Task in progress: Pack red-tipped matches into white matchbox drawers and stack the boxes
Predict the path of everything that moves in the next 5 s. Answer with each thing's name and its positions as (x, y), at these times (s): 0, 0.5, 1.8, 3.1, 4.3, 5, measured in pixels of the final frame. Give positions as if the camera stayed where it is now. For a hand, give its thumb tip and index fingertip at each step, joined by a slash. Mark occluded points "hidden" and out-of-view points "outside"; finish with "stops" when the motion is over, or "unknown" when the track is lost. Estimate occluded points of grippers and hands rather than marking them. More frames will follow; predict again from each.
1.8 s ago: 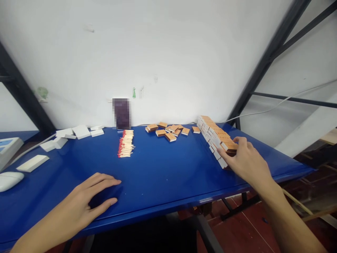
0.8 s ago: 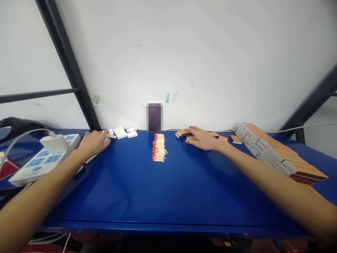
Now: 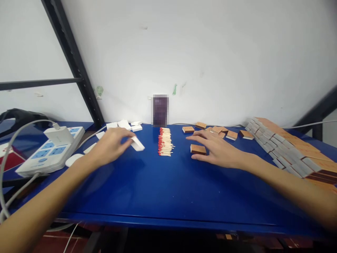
white matchbox drawer: (137, 143) (167, 190) stops
bunch of red-tipped matches: hidden (165, 153) (165, 166) (167, 165) (167, 168) (168, 170)
left hand: (134, 139)/(136, 139) (159, 178)/(163, 179) (157, 202)/(165, 177) (163, 197)/(164, 174) (164, 198)/(162, 171) (164, 198)/(163, 168)
right hand: (192, 155)/(186, 142) (167, 156)/(168, 156) (170, 171)/(168, 174) (173, 164)/(173, 167) (170, 167)/(171, 171) (168, 165)/(169, 168)

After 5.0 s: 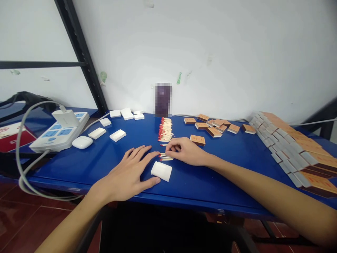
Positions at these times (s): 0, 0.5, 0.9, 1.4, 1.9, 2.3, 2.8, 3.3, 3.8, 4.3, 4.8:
left hand: (159, 179)/(161, 154) (159, 179)/(161, 154) (159, 179)/(161, 154) (159, 178)/(161, 154) (159, 178)/(161, 158) (158, 180)/(156, 168) (159, 180)/(157, 165) stops
right hand: (166, 151)/(167, 155) (168, 149)/(168, 152) (169, 142)/(167, 145) (169, 142)/(167, 145) (171, 149)/(170, 151) (170, 151)/(168, 153) (169, 153)/(162, 154) (169, 154)/(162, 155) (169, 155)/(162, 157) (168, 158)/(161, 154) (166, 157)/(165, 158)

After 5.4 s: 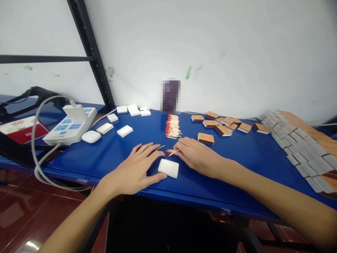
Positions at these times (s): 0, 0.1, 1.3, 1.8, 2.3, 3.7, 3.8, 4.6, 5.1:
bunch of red-tipped matches: (173, 152) (173, 152) (165, 167) (166, 169) stops
left hand: (167, 175)/(166, 157) (167, 176)/(166, 159) (166, 175)/(161, 163) (167, 176)/(161, 163) (166, 177)/(162, 163) (164, 174)/(176, 163) (164, 174)/(178, 165) (163, 174)/(163, 167) (163, 174)/(164, 167)
right hand: (176, 152)/(176, 154) (176, 152)/(176, 155) (167, 168)/(167, 172) (172, 168)/(174, 171) (172, 152)/(176, 154) (180, 157)/(183, 159) (182, 157)/(184, 160) (182, 159)/(185, 161) (172, 170)/(171, 170)

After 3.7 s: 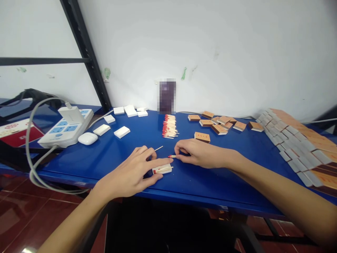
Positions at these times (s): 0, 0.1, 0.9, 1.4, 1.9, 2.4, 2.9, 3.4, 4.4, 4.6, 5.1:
left hand: (161, 174)/(173, 163) (161, 174)/(175, 165) (161, 174)/(161, 167) (160, 174)/(161, 167) (162, 176)/(159, 172) (162, 176)/(163, 169) stops
right hand: (177, 157)/(180, 159) (179, 157)/(182, 159) (179, 158)/(182, 161) (169, 170)/(169, 170) (168, 153)/(160, 151) (171, 142)/(170, 145) (170, 139)/(170, 142) (169, 138)/(168, 140) (171, 139)/(171, 142) stops

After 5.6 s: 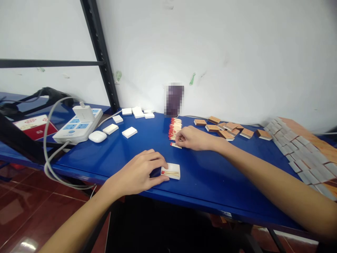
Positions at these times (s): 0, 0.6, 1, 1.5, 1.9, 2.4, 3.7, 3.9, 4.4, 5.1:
right hand: (178, 143)/(181, 147) (182, 140)/(183, 145) (180, 140)/(181, 144) (178, 140)/(178, 144) (176, 139)/(179, 144) (178, 136)/(176, 138) (178, 146)/(178, 147) (179, 138)/(179, 141) (178, 140)/(178, 142) (178, 141)/(178, 144)

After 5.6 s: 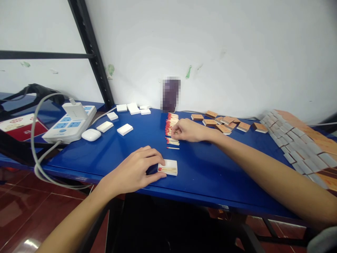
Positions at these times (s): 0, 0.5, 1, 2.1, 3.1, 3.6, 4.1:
right hand: (176, 137)/(176, 141) (175, 137)/(177, 141) (173, 139)/(175, 142) (172, 140)/(175, 143) (172, 141)/(174, 143) (171, 144)/(173, 142) (174, 148)/(175, 144)

